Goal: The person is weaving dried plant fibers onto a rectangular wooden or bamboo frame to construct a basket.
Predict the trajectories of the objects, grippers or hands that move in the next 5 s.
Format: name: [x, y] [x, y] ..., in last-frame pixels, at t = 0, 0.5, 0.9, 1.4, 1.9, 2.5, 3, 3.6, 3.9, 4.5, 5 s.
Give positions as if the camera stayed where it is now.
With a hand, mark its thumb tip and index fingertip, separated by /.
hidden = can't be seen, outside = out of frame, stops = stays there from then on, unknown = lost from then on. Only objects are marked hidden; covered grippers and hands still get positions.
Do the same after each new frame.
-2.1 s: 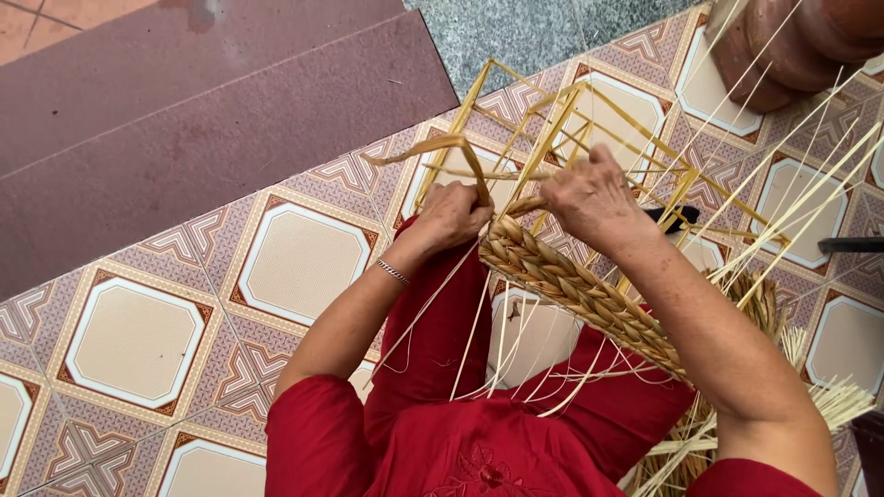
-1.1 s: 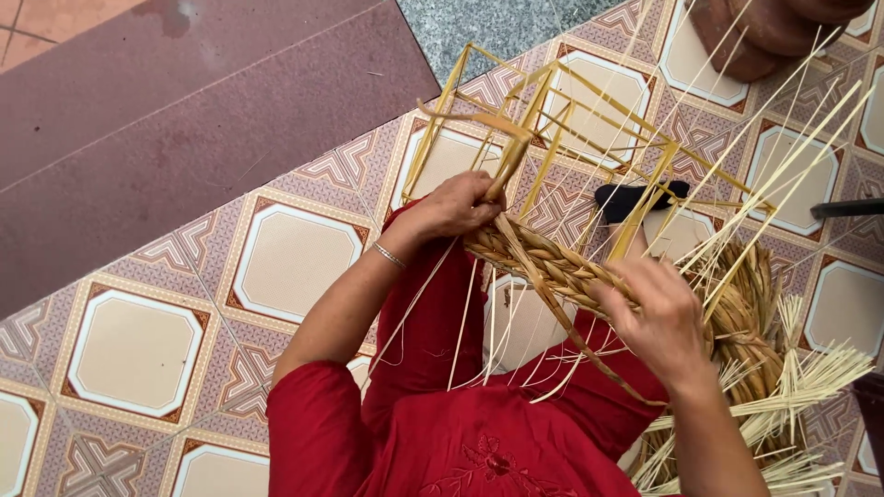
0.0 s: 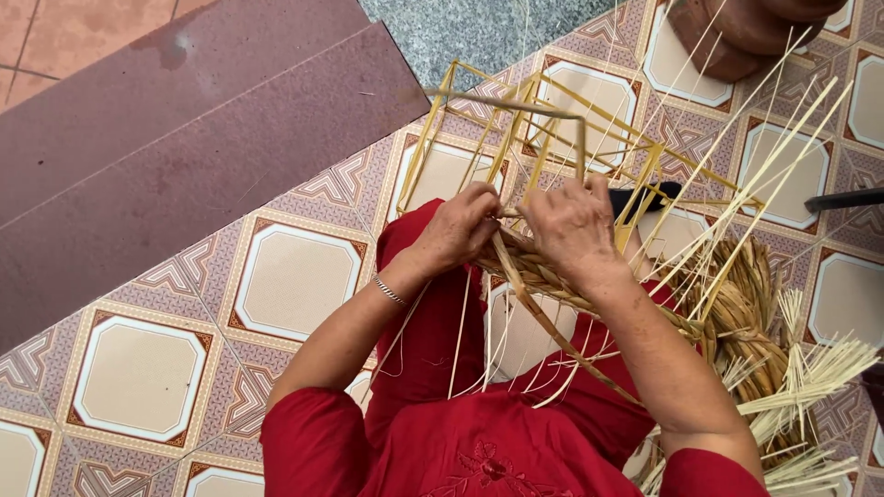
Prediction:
tan dried fiber strand: [552, 329] [542, 334] [560, 348] [546, 329] [554, 261] [588, 230] [644, 269] [677, 318] [561, 236] [555, 258] [550, 276]
greenish dried fiber strand: [577, 121] [569, 119] [618, 285] [640, 305] [655, 306] [583, 281] [529, 262] [557, 263] [590, 261] [653, 257] [665, 308]
left hand: [498, 224]/[492, 213] [495, 215]/[491, 200] [497, 201]/[515, 179] [512, 222]/[526, 218] [509, 247]/[528, 220] [525, 231]/[520, 219] [506, 229]/[501, 214] [519, 224]/[528, 216] [529, 260]/[537, 239] [526, 223]/[526, 222] [529, 220]/[533, 204]
right hand: [518, 214]/[532, 208] [521, 240]/[544, 248] [690, 323]/[699, 328] [546, 285]/[551, 278] [563, 269]/[565, 273] [598, 242]/[608, 242] [533, 227]/[552, 224] [563, 269]/[572, 265] [587, 220]/[591, 227] [601, 262]/[608, 254] [563, 264]/[571, 257]

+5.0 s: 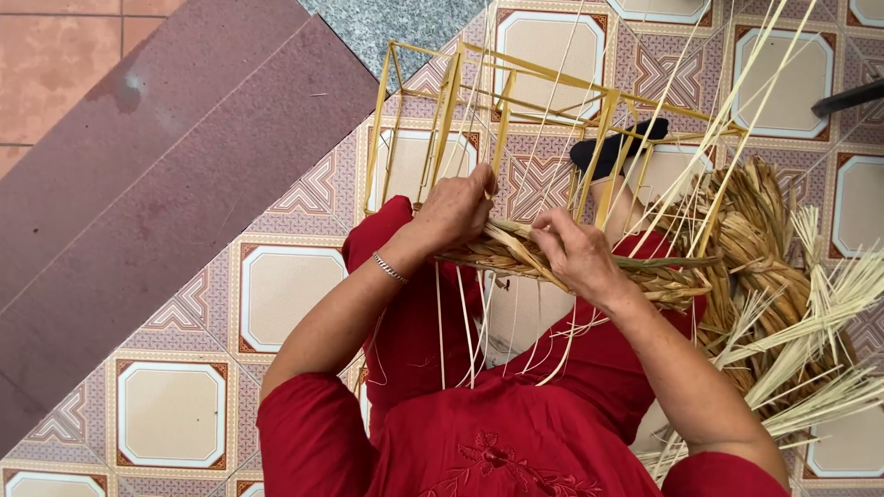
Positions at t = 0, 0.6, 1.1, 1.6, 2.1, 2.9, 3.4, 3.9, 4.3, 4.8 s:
tan dried fiber strand: [522, 251] [586, 214] [590, 216] [644, 237] [663, 272] [589, 263] [547, 258] [554, 259] [598, 230] [590, 226]
greenish dried fiber strand: [642, 262] [576, 244] [609, 264] [531, 246] [548, 250] [572, 213] [670, 236] [659, 294] [578, 251] [582, 263]
left hand: [489, 199]/[490, 182] [499, 217]/[514, 208] [525, 214]/[507, 218] [506, 220]/[496, 208] [505, 203]/[517, 162] [544, 235]/[520, 228] [519, 226]/[514, 216] [524, 204]/[531, 176] [536, 234]/[551, 219] [545, 219]/[539, 216]
right hand: [533, 237]/[541, 228] [593, 221]/[602, 216] [602, 222]/[613, 233] [538, 226]/[555, 220] [546, 267]/[554, 248] [591, 214]/[603, 222] [550, 229]/[570, 221] [558, 272]/[574, 262] [603, 229]/[612, 230] [594, 233]/[603, 234]

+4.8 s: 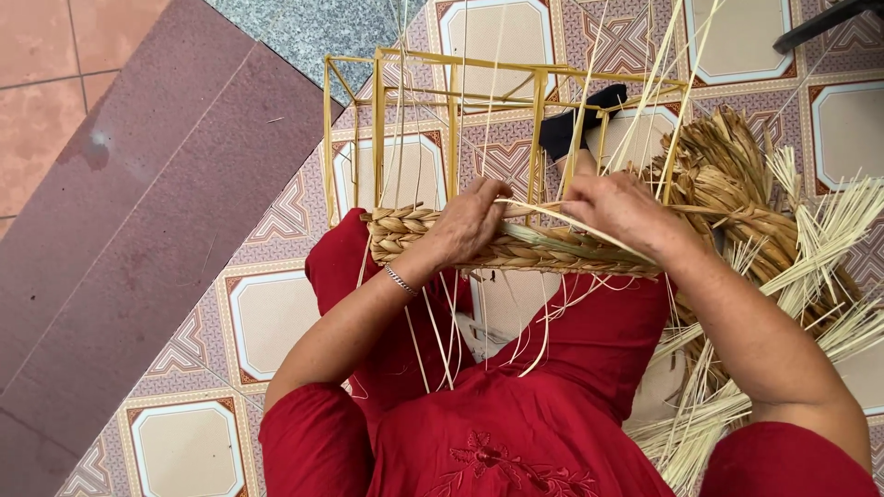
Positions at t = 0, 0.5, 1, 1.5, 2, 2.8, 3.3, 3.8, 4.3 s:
tan dried fiber strand: [552, 207] hidden hidden hidden hidden [544, 256] [556, 271] [687, 226] [698, 287]
greenish dried fiber strand: [552, 244] [529, 243] [559, 250] [549, 102] [512, 142] [572, 239] [635, 251] [592, 272] [607, 284]
left hand: [506, 208]/[503, 206] [498, 206]/[489, 202] [499, 214]/[508, 200] [506, 206]/[501, 179] [521, 203]/[507, 204] [516, 212]/[503, 162] [525, 220]/[522, 212] [529, 250]/[526, 234] [536, 237]/[532, 221]
right hand: [557, 213]/[567, 213] [540, 228]/[550, 220] [562, 262]/[564, 249] [540, 197]/[536, 186] [537, 188]/[537, 178] [608, 220]/[595, 213] [571, 288]/[576, 280] [598, 191]/[590, 178] [567, 233]/[579, 233]

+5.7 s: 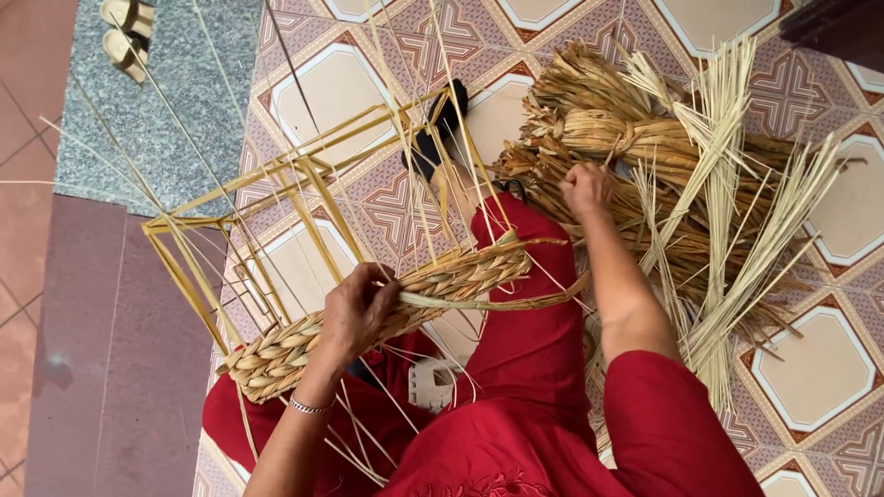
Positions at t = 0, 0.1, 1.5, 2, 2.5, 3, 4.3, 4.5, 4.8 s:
greenish dried fiber strand: [504, 304] [495, 302] [488, 319] [536, 194] [454, 237] [454, 254] [475, 268] [459, 269] [469, 266]
golden dried fiber strand: hidden hidden [525, 248] [584, 246] hidden hidden [470, 242] [452, 242] [552, 208]
left hand: [395, 285]/[388, 278] [395, 282]/[388, 274] [401, 257]/[382, 219] [416, 277]/[427, 253] [425, 260]/[417, 252] [411, 243]/[402, 235] [435, 263]/[430, 256] [430, 273]/[421, 269] [429, 241]/[418, 245]
right hand: [559, 188]/[569, 185] [553, 182]/[563, 180] [434, 288]/[438, 269] [448, 227]/[442, 221] [460, 241]/[471, 240] [456, 265]/[464, 251] [469, 244]/[473, 237] [452, 252]/[466, 236] [468, 256]/[478, 243]

